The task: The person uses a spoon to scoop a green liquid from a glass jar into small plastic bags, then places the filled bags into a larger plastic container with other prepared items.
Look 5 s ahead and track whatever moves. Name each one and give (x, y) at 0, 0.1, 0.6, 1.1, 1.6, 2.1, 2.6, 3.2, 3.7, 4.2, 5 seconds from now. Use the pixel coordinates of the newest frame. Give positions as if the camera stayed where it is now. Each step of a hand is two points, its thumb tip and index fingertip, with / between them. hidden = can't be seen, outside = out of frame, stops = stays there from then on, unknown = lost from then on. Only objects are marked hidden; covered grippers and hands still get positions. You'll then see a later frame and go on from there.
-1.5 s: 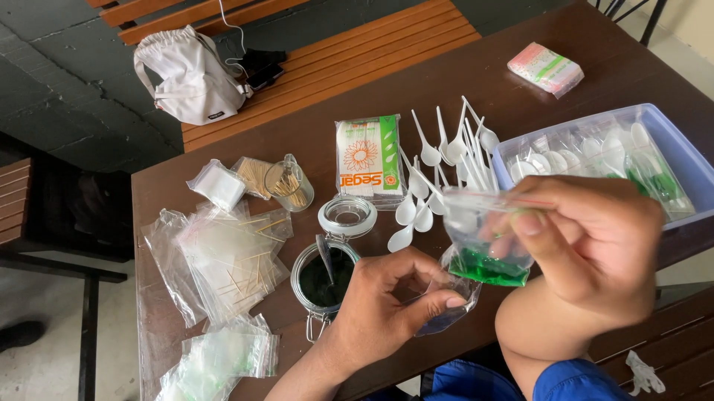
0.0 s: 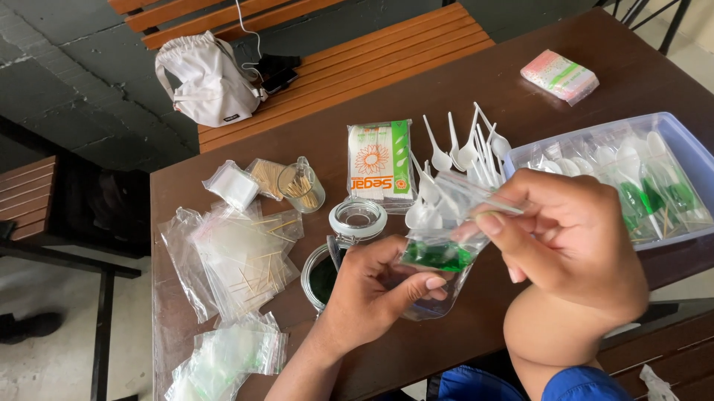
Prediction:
small zip bag of green liquid: (448, 226) (454, 229) (461, 224) (453, 234) (448, 237) (451, 252) (442, 245) (430, 239) (422, 251) (424, 262) (434, 245)
long clear plastic bag: (433, 292) (432, 299) (429, 287) (428, 289) (427, 283) (428, 285) (424, 278) (423, 283) (419, 289) (418, 280) (432, 280)
left hand: (440, 284)/(435, 276) (442, 287)/(439, 276) (436, 283)/(437, 272) (437, 280)/(440, 262) (437, 276)/(440, 263) (452, 296)/(443, 268) (447, 288)/(432, 274) (446, 280)/(446, 255) (450, 288)/(438, 243) (449, 287)/(426, 258) (437, 289)/(456, 256)
right hand: (482, 220)/(493, 238) (476, 238)/(478, 239) (457, 230)/(487, 238) (446, 247)/(455, 248) (451, 241)/(452, 234) (444, 259)/(455, 249) (455, 244)/(444, 234) (434, 238)/(487, 255) (433, 251)/(426, 242) (443, 267)/(435, 250) (449, 229)/(444, 235)

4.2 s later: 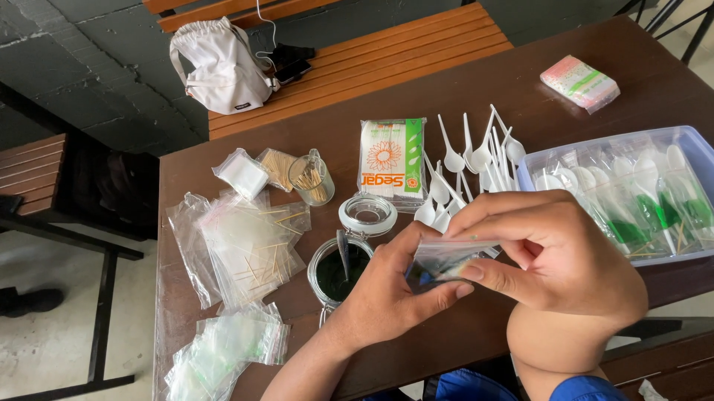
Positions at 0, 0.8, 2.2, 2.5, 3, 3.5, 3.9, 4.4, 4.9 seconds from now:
small zip bag of green liquid: (444, 263) (457, 246) (441, 280) (445, 285) (438, 292) (375, 309) (365, 326) (375, 293) (411, 321)
long clear plastic bag: (435, 281) (450, 281) (446, 281) (451, 281) (450, 281) (366, 283) (364, 300) (377, 271) (435, 293)
white plastic spoon: hidden hidden hidden hidden hidden hidden (499, 201) (560, 222) (629, 306)
left hand: (467, 290)/(444, 258) (457, 290)/(476, 259) (420, 298)/(466, 254) (430, 307)/(470, 263) (437, 321)/(481, 267) (352, 313)/(402, 255) (345, 286)/(403, 238) (413, 319)/(424, 239) (478, 344)/(443, 247)
right hand: (464, 269)/(456, 251) (475, 231)/(467, 237) (483, 303)/(443, 261) (475, 310)/(442, 269) (490, 290)/(449, 255) (466, 226)/(480, 215) (506, 240)/(505, 241) (618, 252)/(615, 253) outside

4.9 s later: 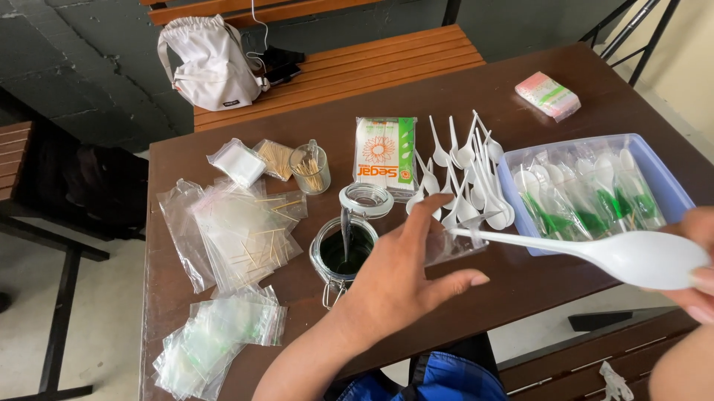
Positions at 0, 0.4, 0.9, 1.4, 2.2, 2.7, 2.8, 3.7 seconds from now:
small zip bag of green liquid: (430, 260) (453, 280) (439, 321) (438, 313) (411, 325) (530, 263) (603, 223) (629, 195)
long clear plastic bag: (446, 243) (460, 258) (460, 276) (448, 282) (411, 299) (536, 252) (614, 202) (625, 181)
white plastic spoon: (602, 252) (488, 241) (468, 246) (455, 251) (405, 288) (546, 244) (620, 192) (623, 173)
left hand: (484, 283)/(451, 206) (494, 308)/(484, 225) (488, 310)/(502, 254) (471, 284)/(491, 244) (420, 289)/(415, 277) (463, 280)/(449, 232) (420, 265)/(410, 226) (396, 270)/(392, 229)
right hand: (689, 271)/(692, 291) (525, 269)/(525, 264) (489, 216)/(497, 213) (485, 235)/(468, 223) (457, 360)/(418, 289) (537, 256)/(529, 245) (607, 208)/(592, 207) (624, 221)/(612, 232)

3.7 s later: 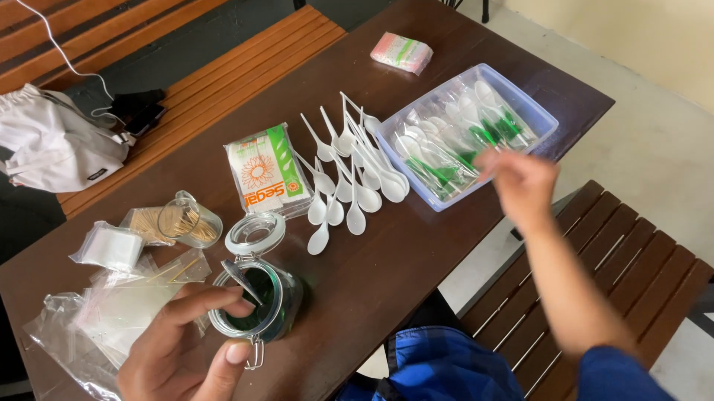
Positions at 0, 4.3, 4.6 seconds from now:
left hand: (243, 342)/(233, 291) outside/(171, 389) outside/(211, 393)
right hand: (488, 159)/(482, 174) (425, 322)/(414, 282) (358, 359)/(339, 354)

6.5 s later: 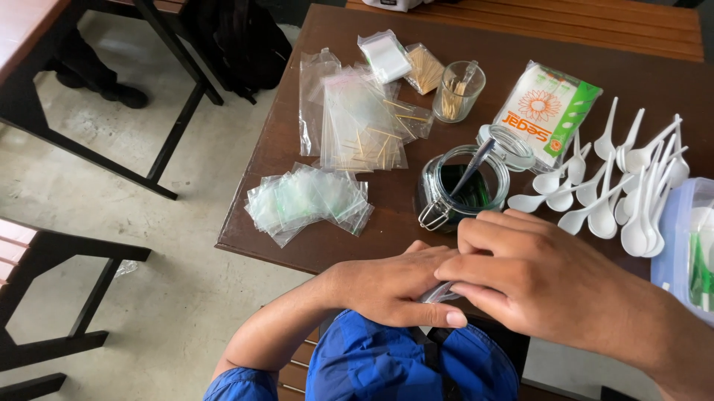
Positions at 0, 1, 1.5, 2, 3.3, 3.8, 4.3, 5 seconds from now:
small clear zip bag: (440, 293) (447, 282) (456, 250) (458, 236) (461, 229) (448, 230) (423, 195) (429, 163)
metal spoon: (472, 168) (472, 168) (472, 168) (472, 168) (472, 168) (472, 168) (474, 176) (495, 177)
left hand: (458, 322)/(469, 296) (465, 327)/(474, 269) (476, 290)/(471, 210) (482, 275)/(465, 202) (484, 250)/(460, 214) (470, 256)/(455, 212) (447, 219)/(439, 168) (454, 188)/(453, 130)
right hand: (457, 278)/(452, 277) (473, 277)/(471, 272) (469, 255)/(477, 216) (476, 240)/(489, 209) (466, 231)/(488, 198) (468, 216)/(488, 190) (487, 166)/(486, 158) (527, 157)/(517, 165)

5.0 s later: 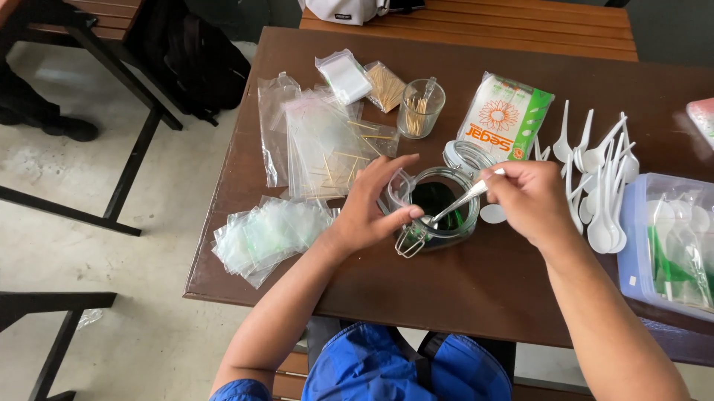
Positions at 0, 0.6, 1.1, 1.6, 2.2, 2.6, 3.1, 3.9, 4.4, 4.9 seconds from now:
metal spoon: (464, 198) (486, 182) (478, 165) (430, 186) (453, 189) (460, 198) (478, 184) (465, 156) (481, 156) (450, 199)
left hand: (425, 218)/(417, 158) (425, 228)/(420, 173) (426, 232)/(418, 172) (422, 222)/(411, 171) (420, 215)/(412, 173) (422, 216)/(413, 171) (421, 220)/(414, 174) (424, 224)/(414, 173) stops
right hand: (492, 176)/(483, 183) (536, 147)/(534, 164) (532, 116)/(526, 130) (463, 170)/(467, 188) (473, 168)/(477, 175) (481, 172)/(476, 185) (525, 148)/(521, 150) (512, 106)/(509, 134) (546, 111)/(539, 132) (463, 180)/(458, 187)

